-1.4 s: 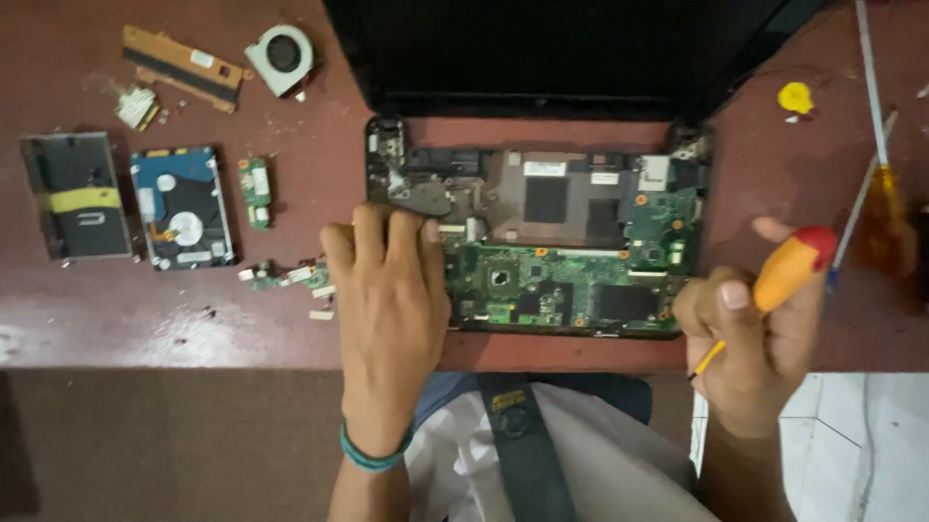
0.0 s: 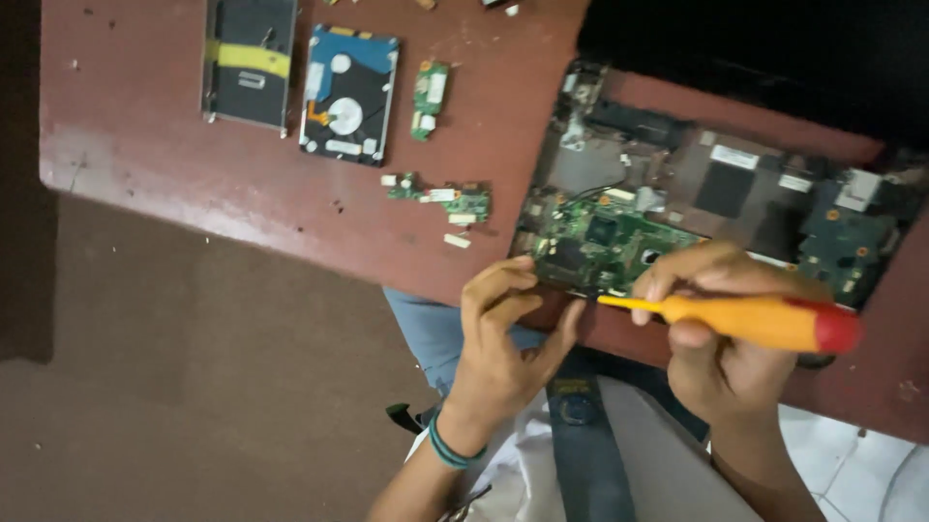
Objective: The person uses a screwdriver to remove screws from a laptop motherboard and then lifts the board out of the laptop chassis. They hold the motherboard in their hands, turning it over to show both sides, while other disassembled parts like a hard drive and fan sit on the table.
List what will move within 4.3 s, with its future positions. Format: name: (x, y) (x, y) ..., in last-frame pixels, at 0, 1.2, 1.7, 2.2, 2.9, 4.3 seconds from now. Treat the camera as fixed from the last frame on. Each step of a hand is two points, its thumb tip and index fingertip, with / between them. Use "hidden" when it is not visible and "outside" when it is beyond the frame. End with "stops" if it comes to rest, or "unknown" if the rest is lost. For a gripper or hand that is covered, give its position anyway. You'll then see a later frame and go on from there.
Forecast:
orange screwdriver with red cap: (718, 316) (793, 284) (790, 268) (774, 252) (693, 340) (651, 335)
left hand: (578, 308)/(536, 300) (589, 318)/(578, 347) (571, 329)/(591, 331) (236, 190)/(250, 180) (549, 372)/(561, 368) (514, 326)/(523, 298)
right hand: (681, 326)/(709, 280) (838, 293)/(808, 262) (818, 278)/(779, 266) (813, 269)/(758, 247) (663, 346)/(688, 299) (619, 341)/(649, 291)

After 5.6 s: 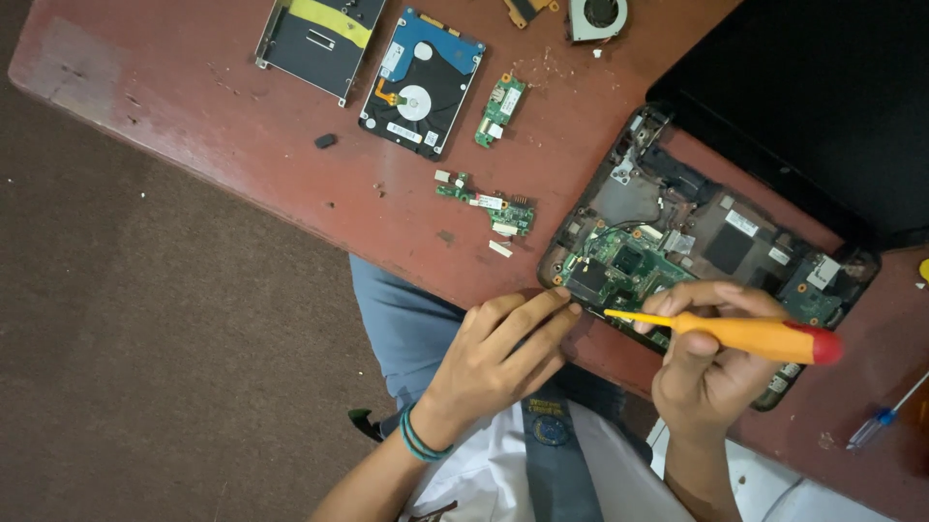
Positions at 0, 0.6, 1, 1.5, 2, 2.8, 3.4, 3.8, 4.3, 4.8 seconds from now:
orange screwdriver with red cap: (721, 331) (674, 365) (664, 350) (655, 345) (703, 396) (711, 411) (667, 421) (634, 392) (577, 397) (614, 403)
left hand: (559, 330)/(575, 310) (568, 337)/(579, 310) (573, 333)/(582, 310) (620, 341)/(631, 298) (664, 394)/(683, 269) (687, 379)/(686, 335) (667, 411)/(665, 383) (672, 406)/(668, 369) (647, 373)/(635, 356) (642, 367)/(659, 349)
right hand: (694, 327)/(718, 295) (627, 357)/(679, 303) (629, 342)/(695, 345) (646, 347)/(663, 373) (704, 407)/(706, 375) (678, 421)/(683, 393) (651, 430)/(670, 405) (612, 428)/(636, 421) (621, 425)/(605, 432) (572, 404)/(623, 417)

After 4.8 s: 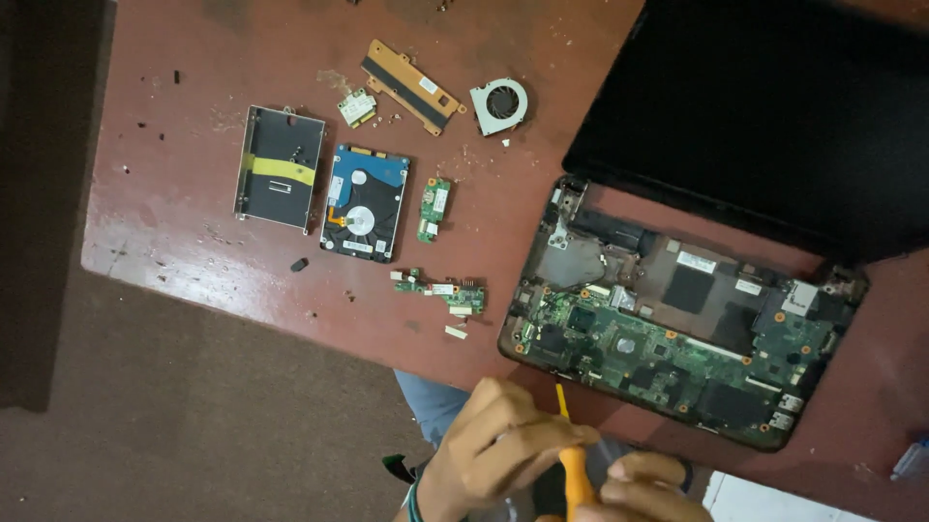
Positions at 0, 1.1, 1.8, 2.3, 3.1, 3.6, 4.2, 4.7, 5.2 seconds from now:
orange screwdriver with red cap: (575, 467) (642, 477) (673, 462) (691, 444) (695, 414) (689, 416) (688, 405) (725, 408) (758, 414)
left hand: (569, 443)/(588, 421) (553, 389)/(545, 361) (540, 391)/(548, 377) (556, 397)/(558, 371) (304, 330)/(297, 324) (258, 298)/(255, 288) (228, 290)/(223, 268) (396, 379)/(398, 373) (557, 390)/(566, 373)
right hand: (535, 471)/(583, 481) (614, 474)/(615, 442) (648, 459)/(645, 419) (681, 448)/(678, 409) (687, 414)/(684, 380) (682, 414)/(682, 379) (698, 408)/(688, 372) (745, 430)/(722, 388) (774, 424)/(738, 394)

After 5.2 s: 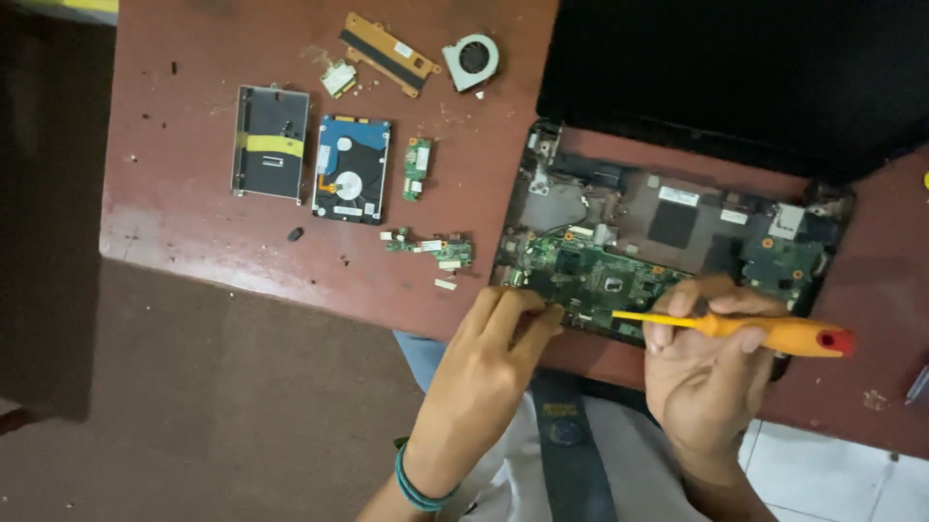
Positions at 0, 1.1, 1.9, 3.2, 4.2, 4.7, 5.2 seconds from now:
orange screwdriver with red cap: (737, 328) (733, 327) (721, 315) (703, 319) outside (842, 414) (837, 415)
left hand: (545, 330)/(552, 313) (542, 358)/(563, 332) (306, 334)/(336, 314) (217, 256)/(231, 241) (662, 351)/(664, 341) (688, 362)/(674, 351) (682, 361)/(665, 353)
right hand: (752, 333)/(718, 313) (747, 333)/(715, 312) (764, 336)/(727, 304) (736, 334)/(698, 317) outside/(896, 384) (837, 441)/(790, 383) (816, 425)/(787, 383)

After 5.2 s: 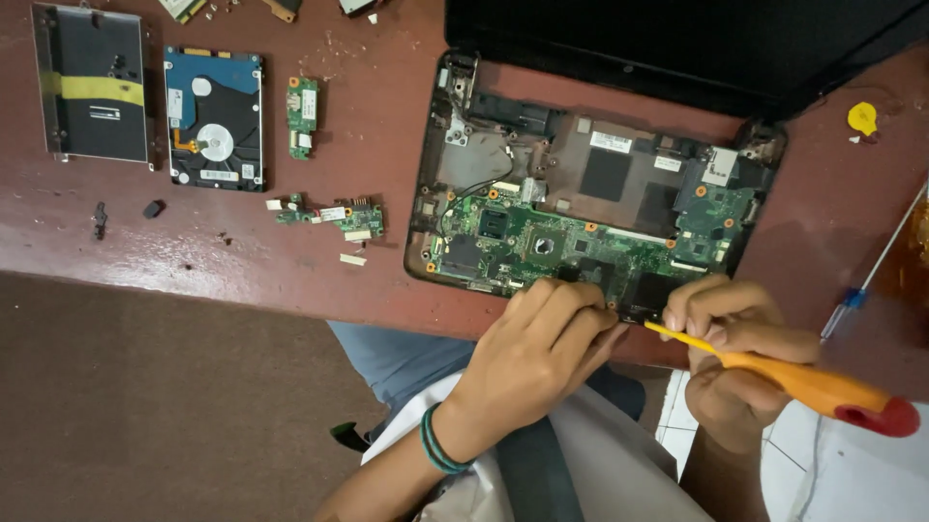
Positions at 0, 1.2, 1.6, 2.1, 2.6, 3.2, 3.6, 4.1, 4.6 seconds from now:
orange screwdriver with red cap: (777, 373) (725, 384) (730, 411) (747, 415) (712, 414) (719, 391) (749, 397) (754, 382) (784, 348)
left hand: (622, 326)/(604, 319) (634, 343)/(635, 309) (641, 339)/(638, 332) (649, 339)/(652, 342) (652, 349)/(656, 335) (651, 350)/(668, 327) (651, 344)/(672, 329) (644, 332)/(665, 323) (629, 337)/(617, 302)
right hand: (757, 386)/(727, 341) (679, 370)/(685, 359) (662, 403)/(716, 381) (666, 396)/(756, 380) (645, 409)/(759, 369) (671, 370)/(708, 364) (672, 367)/(713, 350) (682, 361)/(714, 327) (741, 348)/(776, 281)

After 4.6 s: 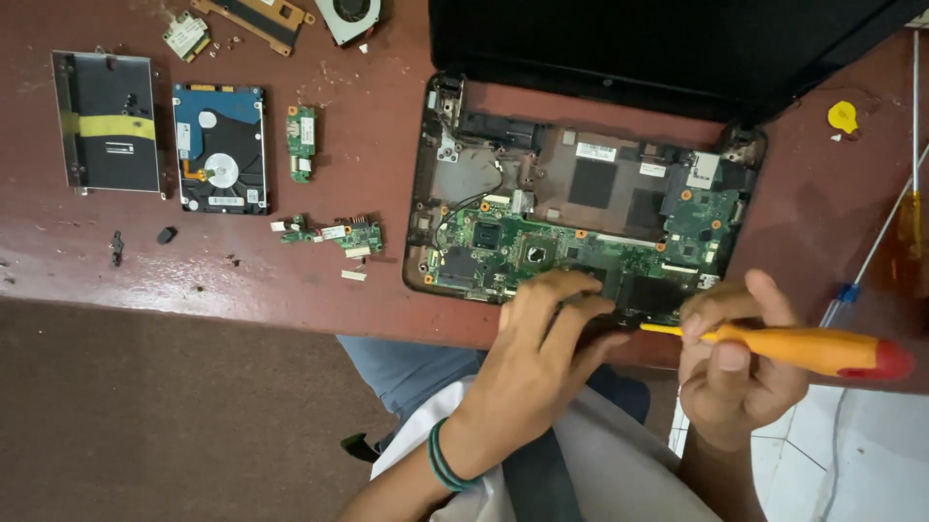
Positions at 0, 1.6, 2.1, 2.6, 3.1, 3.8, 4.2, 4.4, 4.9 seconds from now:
orange screwdriver with red cap: (772, 344) hidden hidden (757, 282) (839, 284) (854, 275) (857, 274) (851, 274) (833, 276)
left hand: (621, 338)/(607, 304) (115, 290)/(96, 279) (135, 295)/(118, 272) (174, 308)/(169, 303) (634, 328)/(648, 317) (669, 315)/(668, 318) (670, 312)/(656, 329) (669, 313)/(662, 320) (637, 317)/(638, 316)

